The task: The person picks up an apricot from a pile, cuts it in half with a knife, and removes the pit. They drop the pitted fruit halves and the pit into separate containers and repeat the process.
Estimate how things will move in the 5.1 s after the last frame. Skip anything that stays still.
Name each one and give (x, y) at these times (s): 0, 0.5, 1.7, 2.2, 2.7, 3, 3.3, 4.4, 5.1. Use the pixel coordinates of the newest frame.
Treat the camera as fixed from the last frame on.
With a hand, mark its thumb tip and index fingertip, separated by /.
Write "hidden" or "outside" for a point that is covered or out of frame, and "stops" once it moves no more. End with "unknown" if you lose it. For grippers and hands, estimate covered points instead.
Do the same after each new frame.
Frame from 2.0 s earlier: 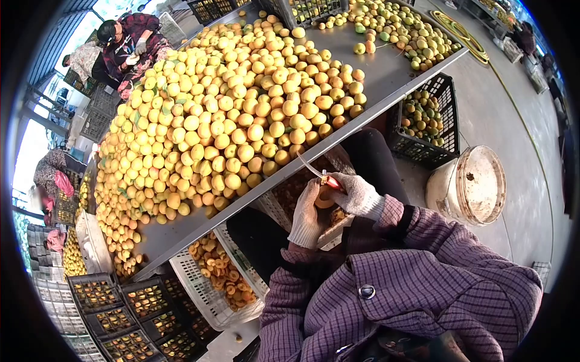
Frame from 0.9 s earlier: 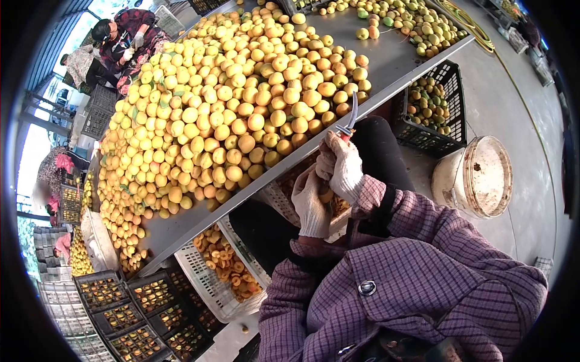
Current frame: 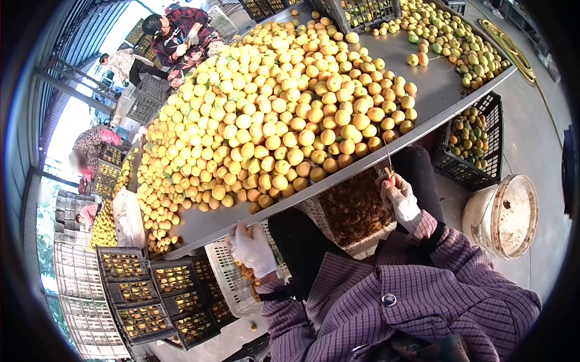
curved knife with red handle: (391, 169) (388, 185) (382, 189) (387, 187) (370, 193) (369, 201) stops
orange-yellow apricot: hidden hidden hidden (363, 189) (354, 194) (356, 194) (358, 194) (369, 200) (373, 202)
left hand: (255, 226)/(244, 223) (303, 179)/(297, 170) (307, 139)/(287, 132) (356, 193)/(366, 176) (343, 195)/(360, 182) (346, 198)/(365, 182) (349, 197)/(365, 181) (368, 199)/(379, 194) (366, 197)/(380, 195)
right hand: (385, 182)/(380, 182) (381, 197)/(379, 199) (381, 197)/(379, 194) (388, 197)/(381, 199) (373, 208)/(368, 212) (371, 213)/(368, 216) (370, 212)/(366, 213) (368, 212)/(368, 219) (372, 209)/(367, 215)

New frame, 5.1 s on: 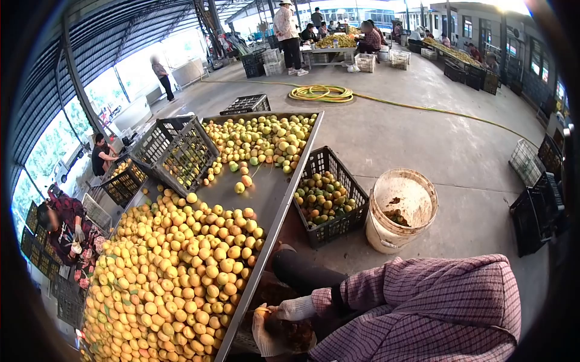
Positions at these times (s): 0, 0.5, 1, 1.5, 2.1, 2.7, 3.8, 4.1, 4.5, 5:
curved knife with red handle: (270, 310) (269, 308) (269, 310) (268, 312) (273, 301) (273, 327) (201, 361) (226, 316) (243, 291) (255, 271)
orange-yellow apricot: (263, 312) (262, 310) (262, 311) (259, 313) (253, 316) hidden hidden (250, 343) (263, 332) (266, 316)
left hand: (253, 313)/(266, 305) (256, 311)/(267, 305) (252, 312)/(264, 302) (246, 316)/(262, 306) (239, 318)/(255, 305) (260, 311)/(273, 307) (242, 347)/(243, 331) (233, 344)/(240, 332) (244, 329)/(255, 318) (248, 318)/(256, 315)
right hand: (274, 316)/(278, 321) (274, 315)/(283, 321) (276, 316)/(272, 317) (274, 320)/(277, 321) (282, 319)/(278, 305) (286, 327)/(273, 311) outside (225, 324)/(220, 327) (236, 305)/(237, 312) (246, 281)/(251, 290)

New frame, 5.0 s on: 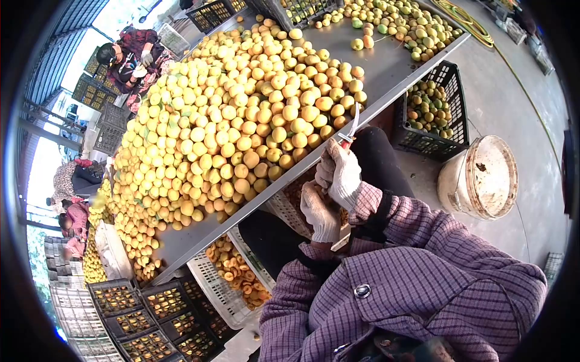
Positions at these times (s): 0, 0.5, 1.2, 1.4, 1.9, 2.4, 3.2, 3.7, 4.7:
curved knife with red handle: (348, 136) (315, 178) (315, 195) (326, 189) (333, 180) (332, 174) (336, 173) (318, 178) (334, 185)
orange-yellow apricot: (324, 193) (311, 189) hidden hidden hidden hidden hidden hidden hidden
yellow apricot: hidden hidden hidden hidden hidden (301, 170) (326, 175) (313, 175) (324, 176)
left hand: (305, 185)/(315, 186) (293, 180)/(307, 172) (254, 164)/(248, 150) (261, 157)/(260, 146) (257, 169)/(245, 164) (291, 175)/(298, 155) (324, 177)/(325, 165) (309, 178)/(312, 171) (324, 178)/(327, 162)
right hand: (331, 142)/(331, 155) (319, 193)/(319, 173) (326, 205)/(325, 195) (333, 202)/(331, 192) (340, 191)/(337, 185) (338, 184)/(331, 191) (339, 185)/(336, 182) (324, 189)/(331, 178) (336, 193)/(335, 203)

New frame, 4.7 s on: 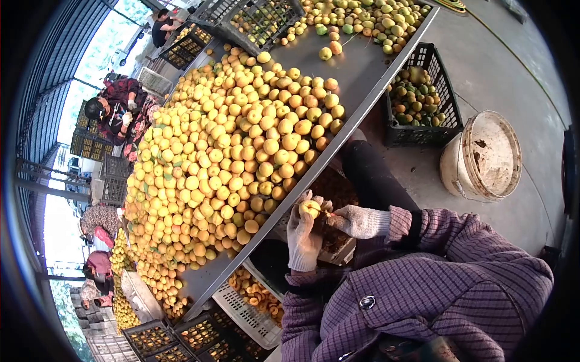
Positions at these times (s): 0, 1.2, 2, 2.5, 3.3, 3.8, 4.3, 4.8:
curved knife with red handle: (324, 212) (323, 205) (328, 199) hidden hidden hidden (329, 212) (327, 217)
yellow apricot: (309, 210) (319, 201) (326, 194) (331, 195) (333, 200) (313, 201) hidden hidden
left hand: (307, 214)/(311, 195) (315, 202)/(331, 200) (320, 194)/(333, 187) (329, 199)/(337, 194) (327, 201)/(339, 195) (308, 204)/(321, 199) (320, 211)/(334, 206) (329, 217)/(327, 202)
right hand: (327, 220)/(330, 227) (324, 216)/(328, 213) (330, 205)/(332, 211) unknown

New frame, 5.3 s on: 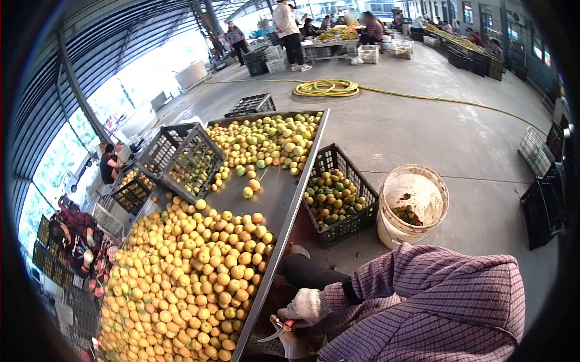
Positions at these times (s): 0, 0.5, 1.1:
curved knife with red handle: (281, 329) (261, 332) (247, 313)
left hand: (271, 319)/(288, 307) (256, 335)/(267, 320) (246, 348)/(251, 334)
right hand: (295, 328)/(283, 314) (268, 337)/(264, 327) (255, 316)/(259, 327)

